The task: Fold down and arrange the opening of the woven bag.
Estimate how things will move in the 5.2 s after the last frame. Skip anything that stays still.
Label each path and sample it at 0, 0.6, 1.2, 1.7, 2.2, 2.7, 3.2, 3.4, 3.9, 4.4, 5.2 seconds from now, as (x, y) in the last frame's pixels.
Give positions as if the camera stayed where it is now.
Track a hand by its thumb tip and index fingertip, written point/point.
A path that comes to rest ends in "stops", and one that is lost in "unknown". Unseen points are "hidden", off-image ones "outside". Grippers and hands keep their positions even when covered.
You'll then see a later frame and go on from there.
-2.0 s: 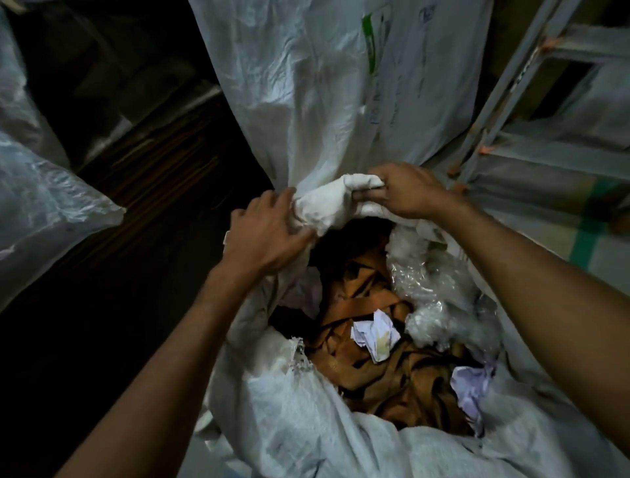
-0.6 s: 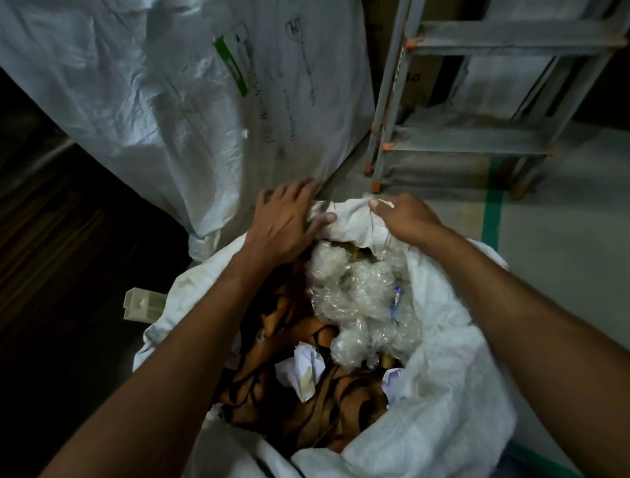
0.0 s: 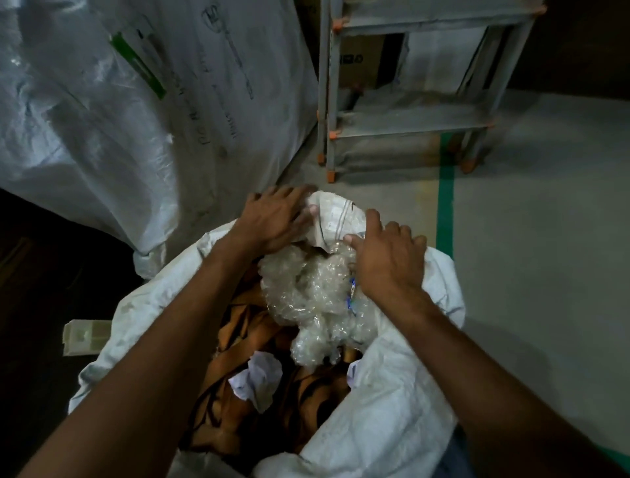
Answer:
white woven bag of scraps: (276, 350) (277, 354) (274, 394) (270, 437) (271, 453) outside (275, 476) outside outside (279, 477) outside
left hand: (314, 212)/(312, 194) (352, 205)/(334, 210) (477, 373)/(409, 340) (387, 436)/(406, 412) outside/(347, 433) outside outside outside outside outside outside
right hand: (349, 233)/(371, 218) (380, 287)/(415, 261) (408, 299)/(408, 282) (443, 372)/(394, 345) (448, 355)/(440, 358) (423, 420)/(416, 422) outside/(392, 472) outside outside outside outside

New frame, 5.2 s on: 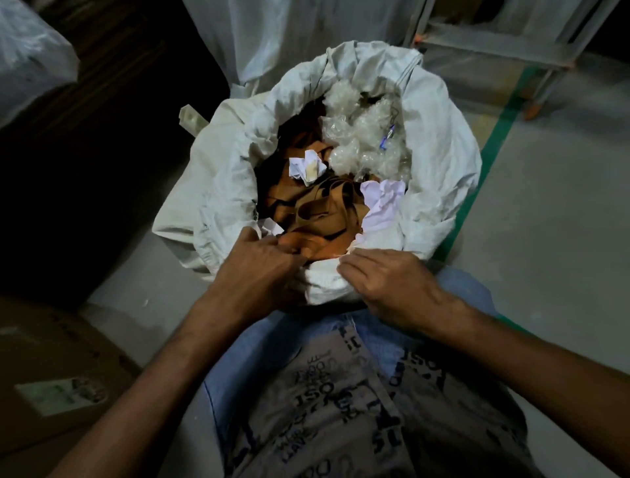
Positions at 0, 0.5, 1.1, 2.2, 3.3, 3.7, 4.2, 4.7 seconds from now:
left hand: (303, 291)/(307, 260) (289, 285)/(296, 265) (225, 248)/(232, 233) (167, 101)/(185, 112) (224, 99)/(214, 87) (226, 87)/(213, 90) (246, 84)/(238, 97) (284, 76)/(271, 70)
right hand: (354, 275)/(348, 268) (342, 268)/(317, 260) (352, 265)/(341, 262) (236, 94)/(221, 92) (236, 87)/(232, 62) (263, 76)/(266, 74) (298, 100)/(287, 62) (304, 72)/(320, 61)

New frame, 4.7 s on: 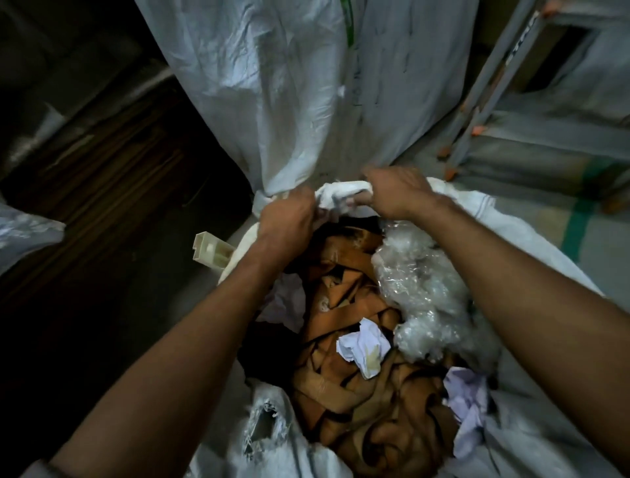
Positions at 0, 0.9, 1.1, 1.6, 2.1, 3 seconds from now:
white woven bag of scraps: (389, 345) (385, 389) (398, 450) outside outside (401, 464)
left hand: (324, 211)/(305, 198) (354, 291)/(321, 242) outside/(417, 465) outside outside outside/(217, 458)
right hand: (349, 205)/(367, 185) (476, 314)/(485, 256) (478, 414)/(487, 356) outside outside outside

